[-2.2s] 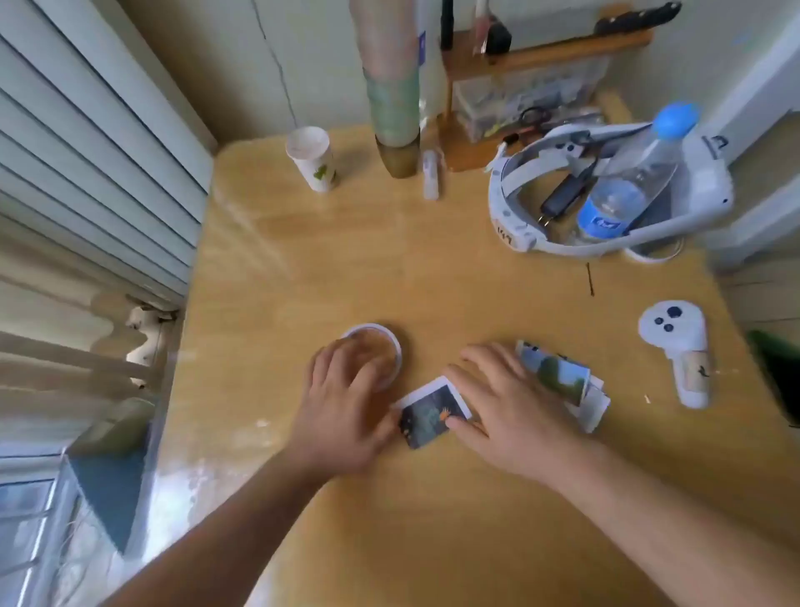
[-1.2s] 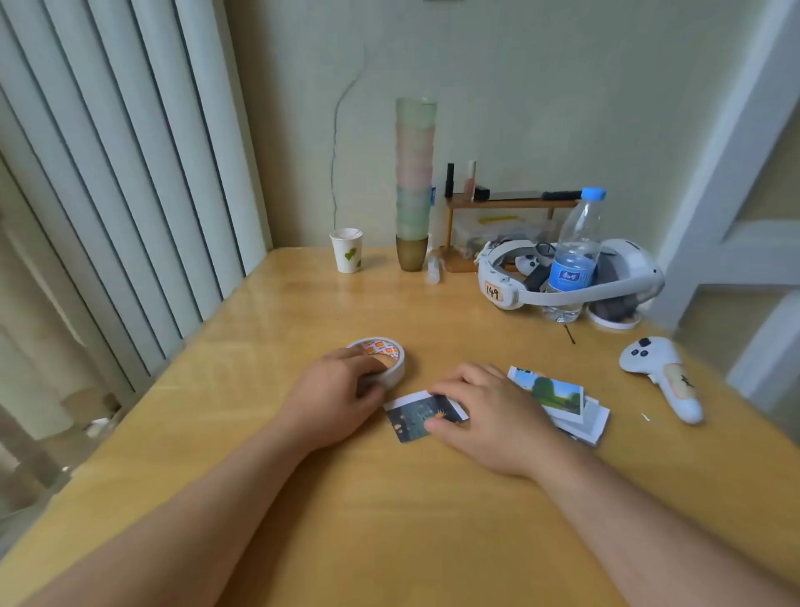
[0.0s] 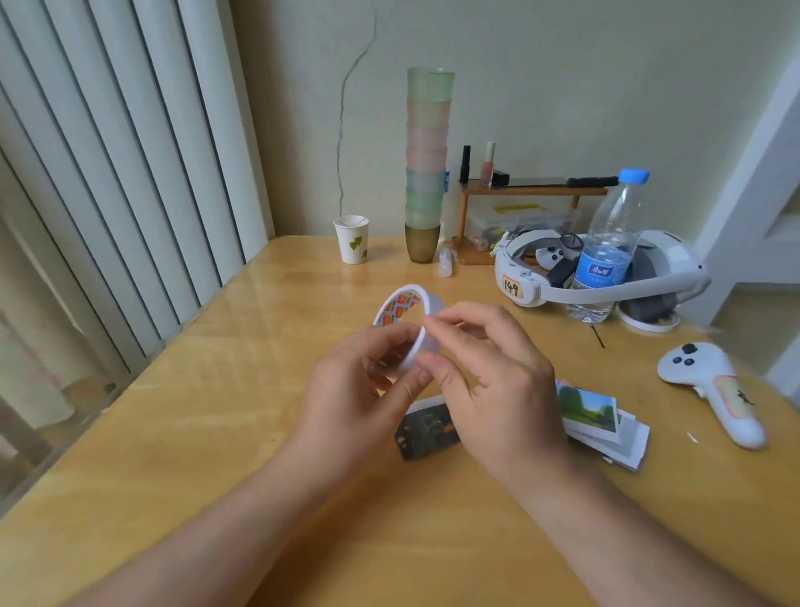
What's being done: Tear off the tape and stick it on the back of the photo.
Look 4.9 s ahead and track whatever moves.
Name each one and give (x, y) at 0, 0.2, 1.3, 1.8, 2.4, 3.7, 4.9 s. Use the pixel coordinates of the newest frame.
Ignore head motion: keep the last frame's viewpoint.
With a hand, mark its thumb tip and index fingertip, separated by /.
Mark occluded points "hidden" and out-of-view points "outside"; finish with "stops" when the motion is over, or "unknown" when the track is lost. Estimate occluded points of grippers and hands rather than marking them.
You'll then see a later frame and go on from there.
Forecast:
white tape roll: (406, 325) (402, 327) (404, 336) (407, 339) (390, 364) (377, 347) (284, 373)
small white piece of tape: hidden hidden hidden hidden hidden (433, 360) (441, 330)
left hand: (428, 369)/(428, 332) (428, 369)/(432, 333) (431, 377)/(434, 337) (420, 359)/(424, 345) (417, 360)/(419, 366) (370, 332)/(370, 339) (404, 324)/(454, 331)
right hand: (435, 346)/(436, 315) (439, 344)/(435, 324) (443, 351)/(441, 342) (442, 349)/(441, 332) (440, 350)/(438, 354) (437, 353)/(433, 362) (447, 338)/(448, 327)

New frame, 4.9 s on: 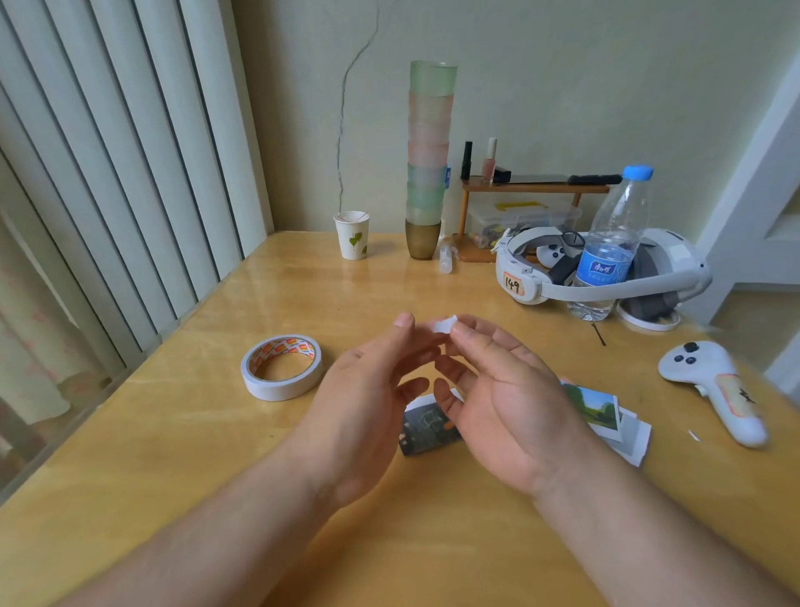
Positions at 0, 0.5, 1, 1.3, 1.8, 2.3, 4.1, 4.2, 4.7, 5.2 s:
small white piece of tape: (444, 325) (438, 326) (433, 325) (438, 332) (458, 323) (458, 324) (464, 335) (462, 332) (431, 336) (412, 346)
left hand: (406, 319)/(457, 326) (429, 341)/(443, 328) (421, 334)/(436, 325) (405, 344)/(450, 344) (414, 362)/(453, 336) (442, 364)/(456, 312) (400, 335)/(452, 340) (400, 334)/(455, 337) (386, 333)/(444, 346) (396, 344)/(402, 364)
right hand: (450, 333)/(451, 322) (441, 337)/(435, 331) (459, 319)/(447, 322) (452, 330)/(436, 327) (469, 332)/(462, 325) (459, 337)/(458, 330) (473, 337)/(468, 353) (474, 336)/(468, 351) (475, 342)/(468, 349) (488, 360)/(489, 369)

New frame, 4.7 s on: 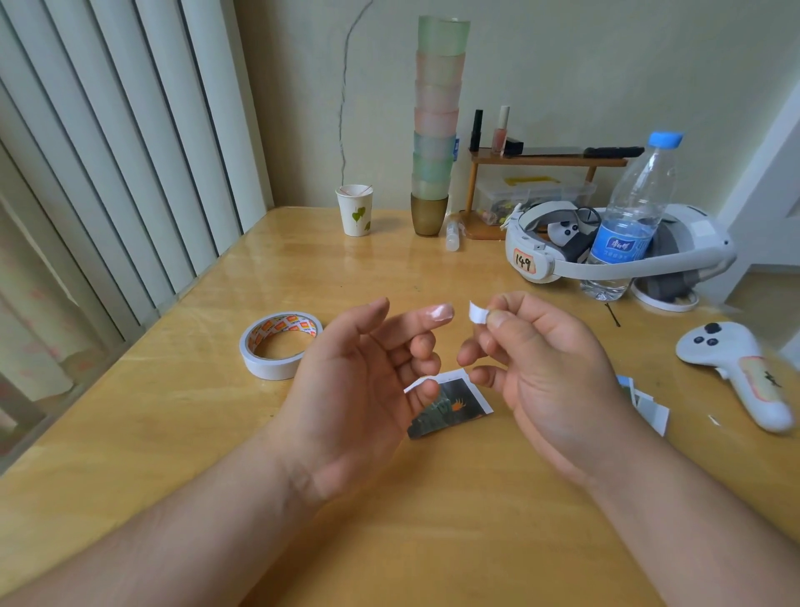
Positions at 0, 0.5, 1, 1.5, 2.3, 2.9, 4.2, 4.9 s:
dark photo with orange spot: (448, 403) (448, 403) (448, 403) (448, 403) (440, 392) (453, 349) (457, 367) (466, 365)
small white piece of tape: (441, 312) (419, 324) (421, 326) hidden hidden hidden hidden hidden
left hand: (393, 308)/(455, 324) (403, 322)/(408, 343) (402, 329)/(426, 336) (452, 450)/(457, 318) (427, 419)/(438, 300) (434, 353)/(419, 290) (424, 358)/(443, 342) (427, 368)/(455, 336)
right hand: (489, 319)/(483, 325) (499, 340)/(499, 349) (467, 362)/(448, 358) (477, 354)/(461, 362) (453, 332)/(462, 359) (467, 340)/(457, 336) (464, 340)/(440, 358) (461, 362)/(446, 332)

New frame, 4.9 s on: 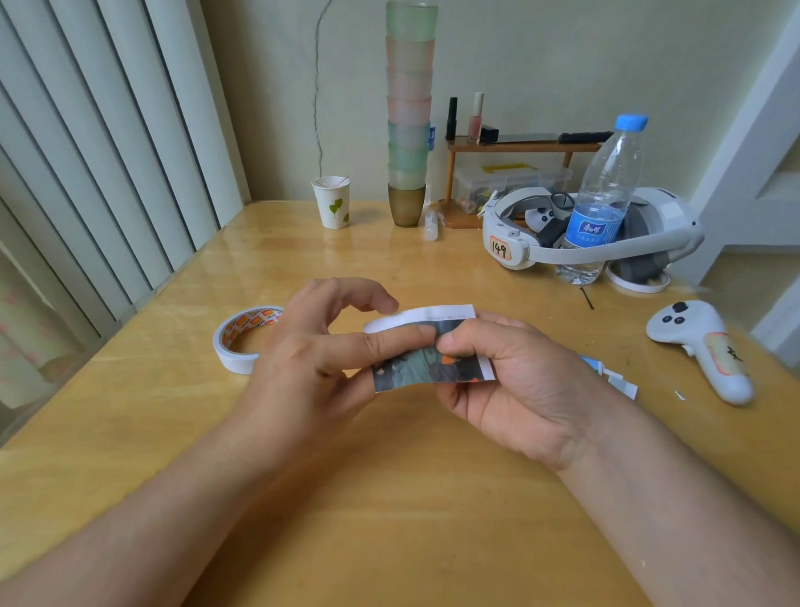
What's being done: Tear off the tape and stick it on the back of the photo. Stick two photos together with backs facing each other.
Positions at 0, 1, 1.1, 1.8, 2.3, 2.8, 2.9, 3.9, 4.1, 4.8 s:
dark photo with orange spot: (429, 349) (454, 312) (454, 312) (416, 340) (422, 344) (442, 360) (443, 366) (441, 340) (430, 345) (432, 329)
green tree landscape photo: (592, 364) (592, 364) (592, 364) (592, 364) (592, 364) (592, 364) (578, 372) (565, 283) (494, 312) (439, 377)
left hand: (397, 355)/(421, 322) (390, 355)/(424, 266) (387, 347)/(425, 267) (405, 329)/(417, 309) (392, 334)/(417, 338) (412, 344)/(432, 353) (419, 348)/(439, 359) (409, 327)/(428, 333) (406, 325)/(429, 328) (406, 359)/(413, 328)
right hand: (428, 347)/(413, 318) (452, 306)/(456, 280) (452, 306)/(454, 278) (425, 343)/(423, 311) (444, 340)/(430, 318) (546, 327)/(544, 320) (550, 361)/(558, 341) (550, 280)/(551, 263) (497, 320)/(491, 285) (456, 356)/(458, 350)

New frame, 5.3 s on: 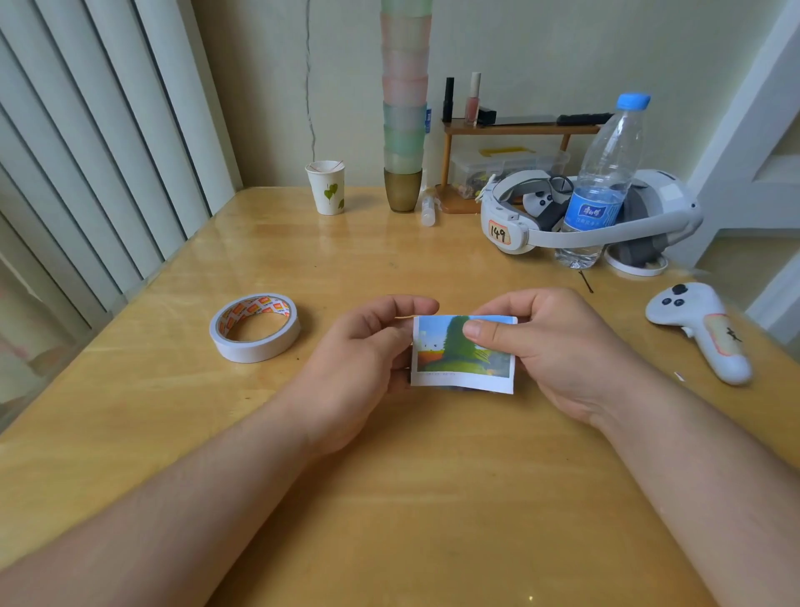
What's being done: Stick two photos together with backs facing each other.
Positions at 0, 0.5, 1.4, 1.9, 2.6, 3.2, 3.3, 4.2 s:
green tree landscape photo: (464, 354) (467, 352) (476, 355) (472, 351) (452, 329) (454, 322) (456, 323) (452, 332)
left hand: (409, 330)/(435, 319) (422, 333)/(431, 311) (419, 323)/(441, 307) (428, 330)/(441, 307) (407, 307)/(414, 287) (405, 299)/(413, 284) (405, 300)/(412, 286) (405, 304)/(412, 292)
right hand: (463, 334)/(467, 329) (467, 333)/(473, 333) (477, 332)/(481, 331) (471, 328)/(479, 328) (465, 316)/(473, 311) (471, 300)/(499, 298) (470, 299)/(500, 297) (470, 295)/(476, 296)

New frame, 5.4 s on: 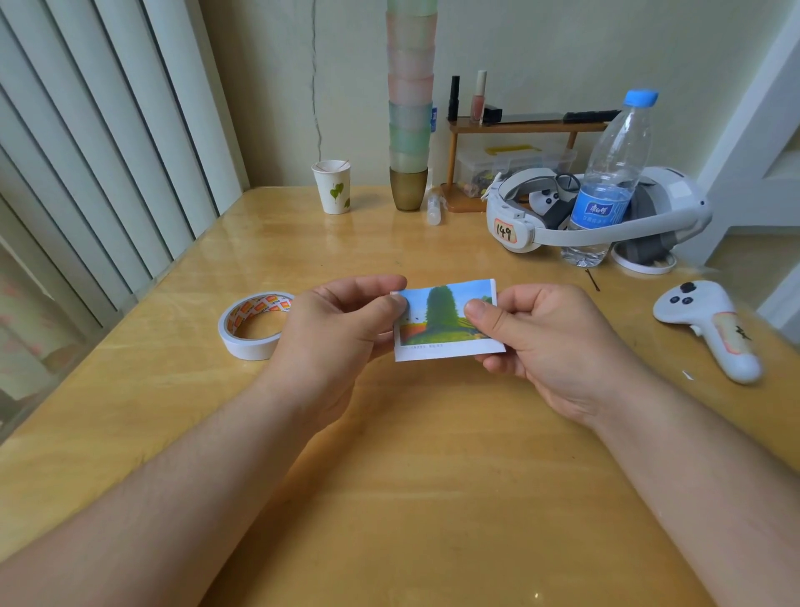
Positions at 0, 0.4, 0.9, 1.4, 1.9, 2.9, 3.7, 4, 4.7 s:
green tree landscape photo: (448, 320) (436, 323) (441, 322) (446, 323) (451, 338) (454, 312) (439, 300) (439, 297) (440, 284)
left hand: (398, 300)/(404, 283) (443, 320)/(453, 318) (444, 321)/(453, 318) (438, 312)/(442, 326) (431, 294)/(423, 341) (435, 328)/(438, 336) (406, 319)/(414, 319) (405, 317)/(413, 304) (392, 310)/(392, 299)
right hand: (465, 307)/(477, 327) (454, 308)/(465, 330) (443, 304)/(438, 314) (444, 297)/(441, 310) (443, 302)/(448, 329) (464, 272)/(471, 303) (466, 300)/(472, 310) (469, 299)/(471, 299) (489, 302)/(482, 267)

